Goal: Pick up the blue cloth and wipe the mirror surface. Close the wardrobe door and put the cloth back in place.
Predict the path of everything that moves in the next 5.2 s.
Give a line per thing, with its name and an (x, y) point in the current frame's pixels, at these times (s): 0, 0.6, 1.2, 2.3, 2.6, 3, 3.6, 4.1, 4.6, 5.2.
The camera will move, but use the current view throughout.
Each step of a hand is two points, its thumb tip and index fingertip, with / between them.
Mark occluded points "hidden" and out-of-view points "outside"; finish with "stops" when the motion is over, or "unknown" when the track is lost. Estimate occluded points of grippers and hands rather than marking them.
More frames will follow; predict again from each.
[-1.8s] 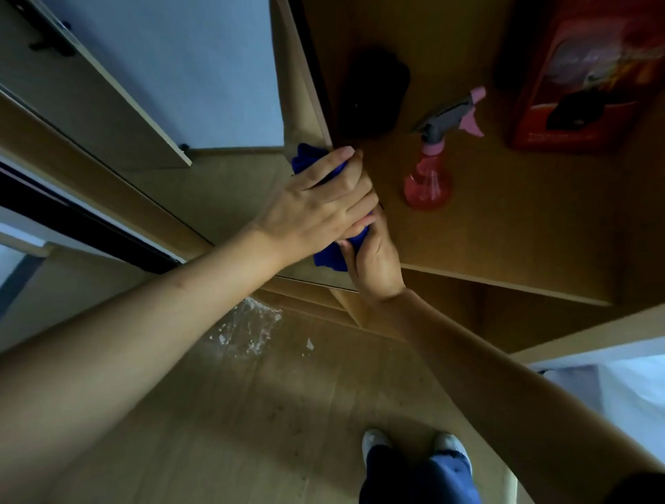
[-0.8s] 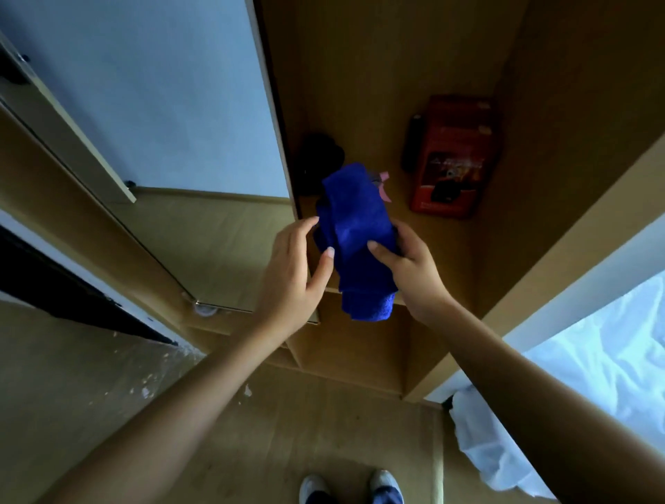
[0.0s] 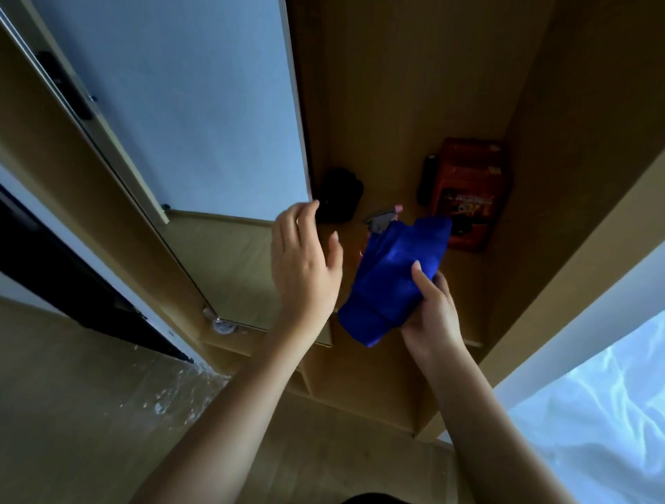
blue cloth: (393, 279) (425, 271) (417, 289) (404, 266) stops
mirrored wardrobe door panel: (197, 146) (199, 139) (194, 133) (177, 87) (185, 88) (176, 94) (164, 99) (112, 59) (126, 41) (175, 29)
left hand: (330, 232)/(314, 206) (311, 183)/(312, 131) (313, 192)/(332, 147) (297, 225)/(284, 205) (281, 241)/(265, 219) (234, 268)/(220, 240) (171, 271)/(153, 226) (101, 220)/(62, 167) (122, 213)/(91, 165) (152, 171)/(139, 128)
right hand: (409, 265)/(413, 255) (423, 260)/(435, 267) (400, 236)/(407, 220) (253, 43)/outside (223, 62)/outside (125, 87)/outside (12, 99)/outside outside outside outside

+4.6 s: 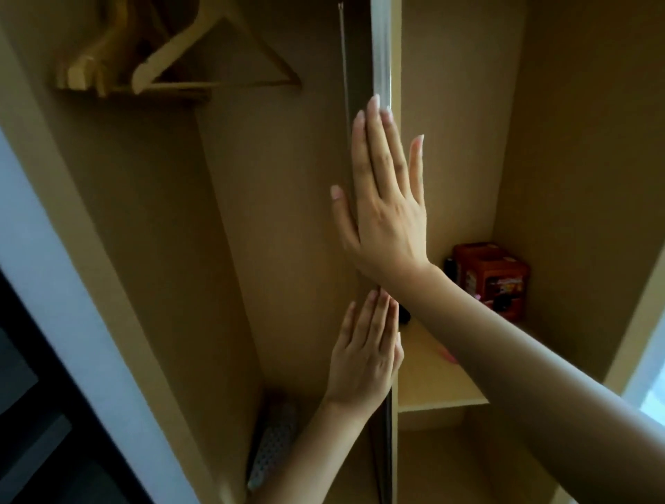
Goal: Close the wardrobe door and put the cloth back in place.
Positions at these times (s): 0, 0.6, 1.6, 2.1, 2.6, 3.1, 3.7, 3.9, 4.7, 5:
blue cloth: (515, 338) (515, 338) (515, 338) (515, 338) (515, 338) (515, 338) (515, 338) (519, 332) (532, 309) (553, 292)
mirrored wardrobe door panel: (374, 213) (369, 203) (366, 205) (437, 347) stops
left hand: (395, 332)/(388, 296) (388, 297)/(377, 267) (391, 303)/(377, 266) (443, 396)/(433, 356) (534, 386)/(511, 362) (532, 366)/(510, 349) (514, 350)/(501, 334) (518, 345)/(506, 333) (508, 329)/(486, 321) (510, 304)/(494, 304)
right hand: (343, 175)/(369, 111) (341, 171)/(357, 117) (351, 195)/(359, 146) (469, 323)/(482, 283) (566, 363)/(571, 328) (555, 363)/(556, 338) (534, 352)/(533, 343) (532, 356)/(532, 349) (533, 318)/(545, 317) (553, 299)/(560, 290)

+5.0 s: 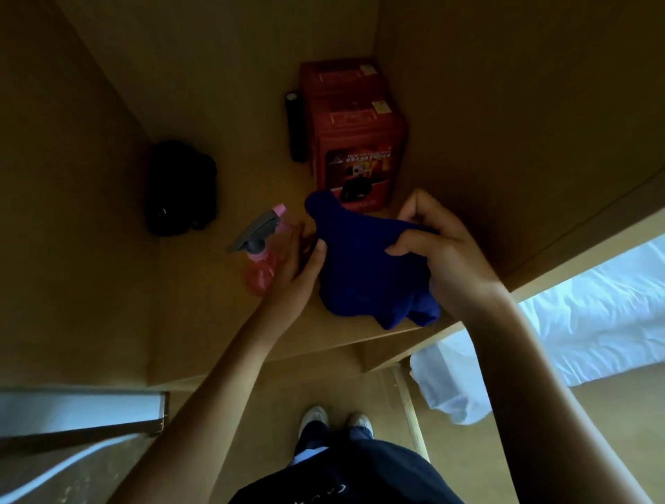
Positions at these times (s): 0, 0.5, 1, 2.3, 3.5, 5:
blue cloth: (372, 264) (345, 289) (334, 291) (340, 284) (350, 294) hidden
left hand: (323, 239)/(317, 216) (321, 271)/(320, 266) (320, 323)/(295, 283) (305, 265)/(300, 258) (334, 289)/(321, 281) unknown
right hand: (389, 248)/(405, 235) (371, 241)/(377, 229) (351, 308)/(374, 316) (376, 260)/(367, 242) (361, 282)/(371, 248) unknown

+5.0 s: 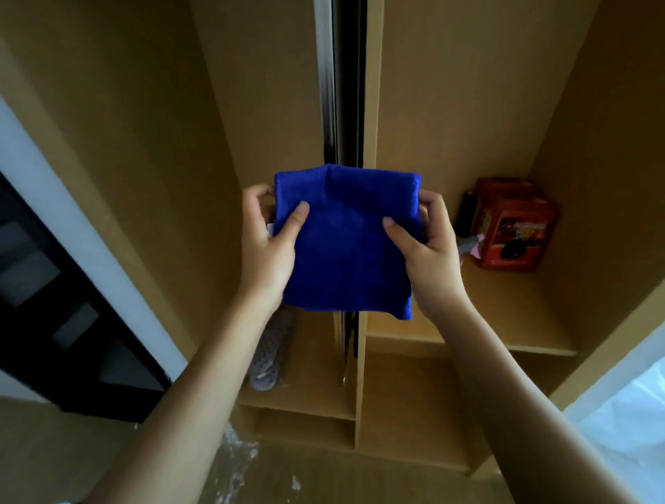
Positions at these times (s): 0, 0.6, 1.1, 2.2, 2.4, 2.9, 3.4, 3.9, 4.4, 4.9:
blue cloth: (348, 239) outside outside outside outside (320, 22) (324, 71) (331, 140) (336, 246) (338, 328)
left hand: (306, 199)/(283, 187) outside outside outside outside outside (341, 40)/outside (343, 115)/(369, 72) (348, 238)/(365, 212) (347, 336)/(360, 322)
right hand: (389, 216)/(399, 194) outside outside outside outside (301, 45)/outside (311, 93)/(362, 46) (317, 156)/(360, 125) (325, 261)/(351, 241) (326, 350)/(354, 331)

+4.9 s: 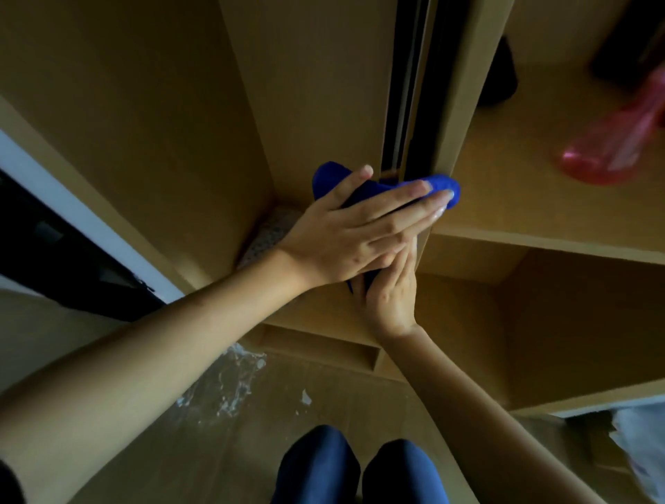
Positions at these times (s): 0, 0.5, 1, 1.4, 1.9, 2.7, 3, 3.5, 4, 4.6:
blue cloth: (380, 213) (375, 256) (401, 246) (421, 238) (656, 107) outside outside outside outside outside
left hand: (400, 228)/(436, 197) (388, 256)/(416, 233) (432, 245)/(388, 238) (465, 211)/(433, 188) unknown
right hand: (352, 256)/(418, 216) (362, 286)/(395, 251) (410, 309)/(444, 240) (482, 308)/(495, 201) outside/(655, 55) unknown

